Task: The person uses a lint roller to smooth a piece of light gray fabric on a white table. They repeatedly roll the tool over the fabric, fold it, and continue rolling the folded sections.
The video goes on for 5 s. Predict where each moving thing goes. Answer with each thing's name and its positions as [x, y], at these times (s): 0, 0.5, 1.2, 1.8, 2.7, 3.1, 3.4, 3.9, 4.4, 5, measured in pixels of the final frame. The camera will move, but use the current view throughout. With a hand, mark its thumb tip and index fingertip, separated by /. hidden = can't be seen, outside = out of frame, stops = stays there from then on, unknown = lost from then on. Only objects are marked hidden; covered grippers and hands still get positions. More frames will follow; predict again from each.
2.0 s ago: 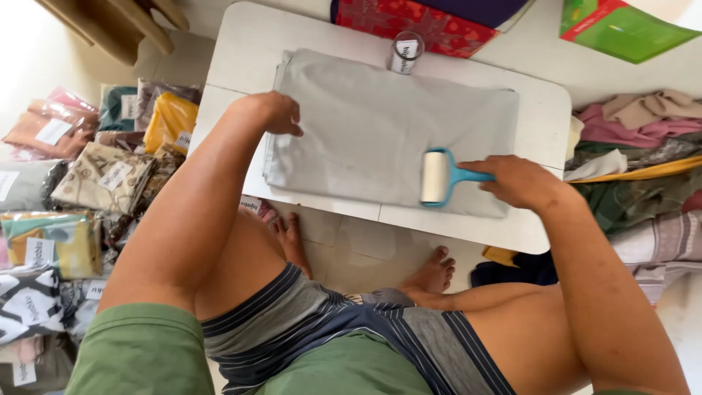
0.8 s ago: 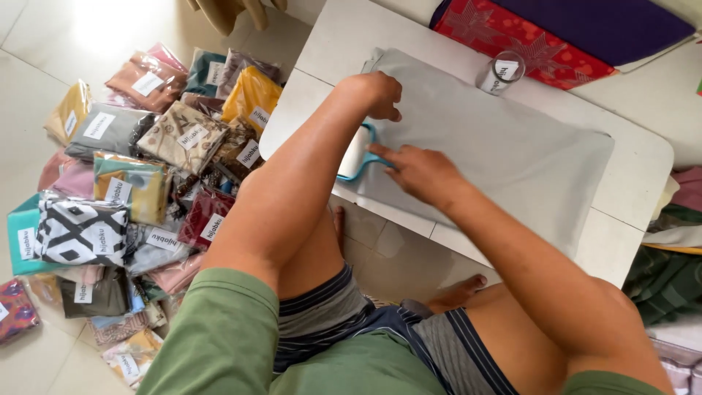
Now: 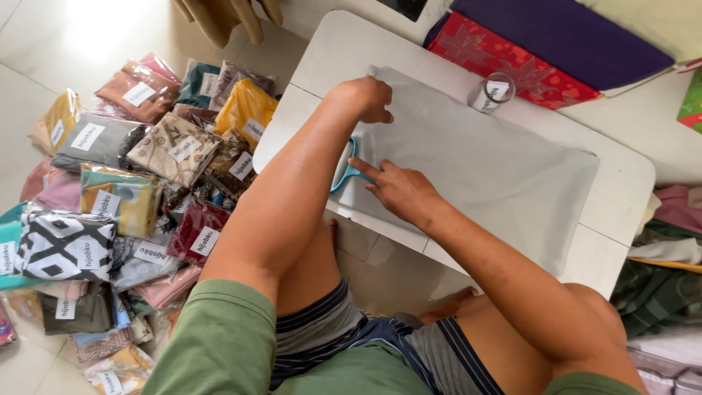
blue-handled lint roller: [349, 169] [454, 147] [363, 116] [398, 90] [556, 174] [590, 197] [551, 184] [566, 178] [501, 215] [508, 181]
left hand: [389, 120]/[384, 104] [361, 99]/[353, 95] [336, 99]/[335, 102] [351, 94]/[354, 75] [374, 119]/[379, 108] [372, 114]/[380, 102] [374, 118]/[376, 105] [371, 121]/[372, 104] [369, 125]/[369, 108] [368, 126]/[372, 112]
right hand: [373, 183]/[352, 159] [481, 160]/[467, 140] [388, 134]/[376, 110] [421, 103]/[407, 82] [589, 193]/[574, 171] [618, 225]/[617, 200] [565, 205]/[573, 191] [577, 204]/[586, 188] [519, 231]/[523, 219] [523, 198]/[528, 186]

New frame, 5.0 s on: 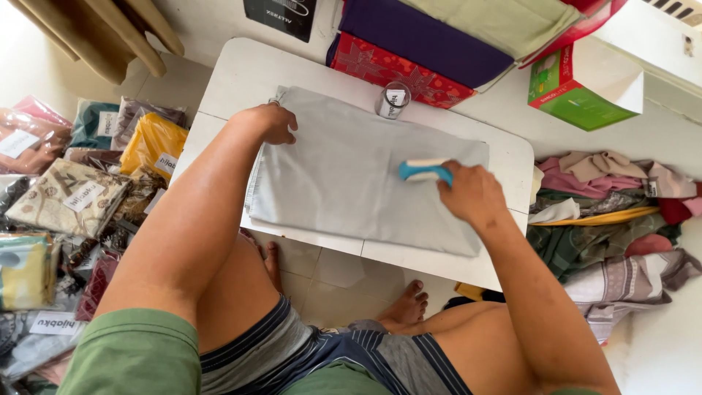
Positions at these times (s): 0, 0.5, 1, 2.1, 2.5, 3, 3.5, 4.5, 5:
blue-handled lint roller: [428, 170] [404, 140] [424, 201] [429, 207] [444, 214] [442, 197] [455, 191] [419, 179] [368, 197]
left hand: [292, 141]/[293, 128] [292, 146]/[294, 130] [293, 143]/[290, 127] [322, 135]/[324, 114] [315, 161]/[317, 144] [336, 156]/[337, 134] [287, 125]/[287, 119] [301, 142]/[302, 128] [287, 150]/[287, 141]
right hand: [443, 183]/[446, 171] [413, 163]/[419, 147] [437, 223]/[437, 205] [440, 223]/[441, 205] [457, 219]/[460, 210] [455, 211]/[464, 206] [486, 200]/[469, 181] [448, 180]/[428, 170] [389, 199]/[374, 188]

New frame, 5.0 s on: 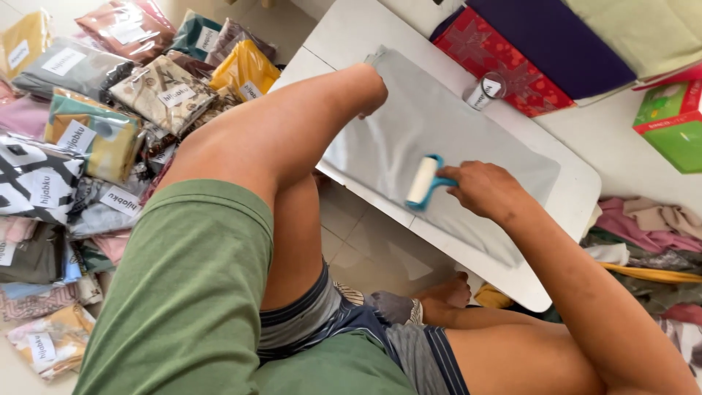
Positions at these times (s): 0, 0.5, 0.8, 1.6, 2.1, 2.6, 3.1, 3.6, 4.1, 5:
blue-handled lint roller: [431, 182] [379, 159] [372, 158] [344, 149] [453, 144] [378, 77] [398, 82] [488, 149] [533, 201] [505, 239]
left hand: [360, 114]/[362, 107] [364, 99]/[370, 94] [360, 100]/[368, 95] [356, 96]/[354, 100] [341, 82]/[345, 75] [346, 76]/[345, 70] [363, 77]/[374, 52] [356, 107]/[372, 82] [367, 98]/[376, 79] [351, 112]/[374, 90]
right hand: [453, 191]/[440, 176] [401, 170]/[389, 152] [390, 172]/[380, 150] [369, 170]/[356, 143] [475, 159]/[464, 136] [399, 88]/[388, 70] [424, 99]/[410, 78] [521, 165]/[499, 146] [550, 229]/[546, 208] [514, 256]/[516, 252]

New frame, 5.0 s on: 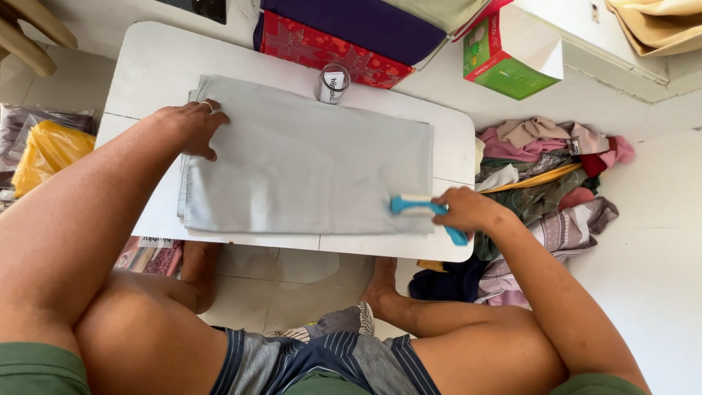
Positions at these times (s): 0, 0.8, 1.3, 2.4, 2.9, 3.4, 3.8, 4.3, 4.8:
blue-handled lint roller: [422, 205] [390, 165] [271, 146] [399, 184] [449, 197] [361, 210] [201, 225] [218, 220] [345, 170]
left hand: [212, 160]/[224, 123] [203, 160]/[220, 120] [209, 166]/[227, 121] [188, 172]/[217, 117] [197, 166]/[213, 116] [207, 149]/[216, 128] [219, 141]/[224, 130] [221, 134]/[228, 123] [204, 132]/[211, 129]
right hand: [435, 220]/[438, 210] [420, 171]/[398, 157] [304, 161]/[283, 142] [431, 193]/[410, 178] [483, 208]/[462, 191] [390, 216]/[369, 201] [228, 230]/[207, 216] [250, 226]/[223, 211] [375, 174]/[354, 165]

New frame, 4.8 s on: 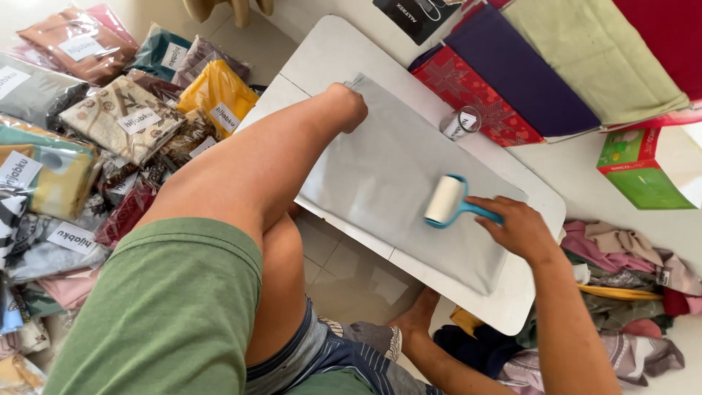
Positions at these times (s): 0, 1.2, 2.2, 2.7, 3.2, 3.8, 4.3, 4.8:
blue-handled lint roller: [455, 204] [372, 116] [534, 245] [514, 208] [480, 283] [443, 235] [506, 294] [476, 253]
left hand: [341, 118]/[347, 118] [353, 104]/[361, 97] [338, 125]/[346, 111] [344, 129]/[350, 114] [343, 130]/[351, 114] [307, 170]/[366, 133] [301, 172]/[357, 132] [331, 149]/[357, 125]
right hand: [480, 220]/[466, 203] [397, 129]/[383, 112] [553, 262]/[547, 245] [521, 229]/[525, 219] [495, 293]/[497, 290] [461, 253]/[458, 236] [522, 326]/[518, 326] [494, 269]/[500, 259]

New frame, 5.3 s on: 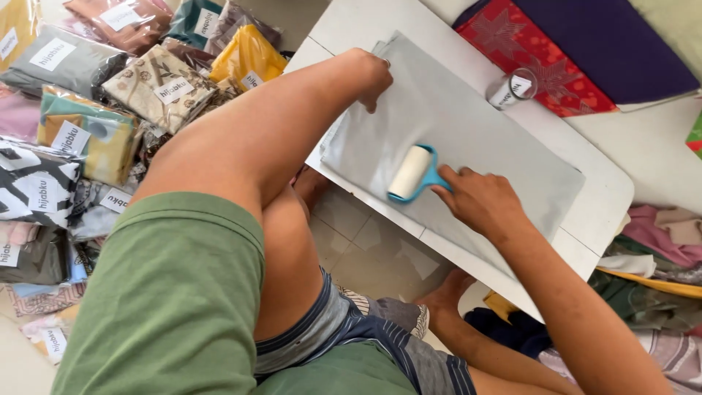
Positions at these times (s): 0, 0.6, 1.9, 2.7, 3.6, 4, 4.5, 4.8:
blue-handled lint roller: [420, 176] [449, 140] [406, 52] [578, 192] [543, 222] [590, 238] outside outside
left hand: [365, 109]/[372, 91] [361, 67]/[361, 72] [377, 56]/[393, 26] [356, 88]/[386, 64] [388, 89]/[406, 71] [381, 92]/[400, 73] [385, 90]/[401, 70] [400, 78]/[429, 62]
right hand: [434, 188]/[448, 174] [467, 151]/[479, 133] [425, 73]/[421, 49] [609, 214]/[596, 193] [562, 240]/[563, 241] [625, 274]/[620, 249] outside outside

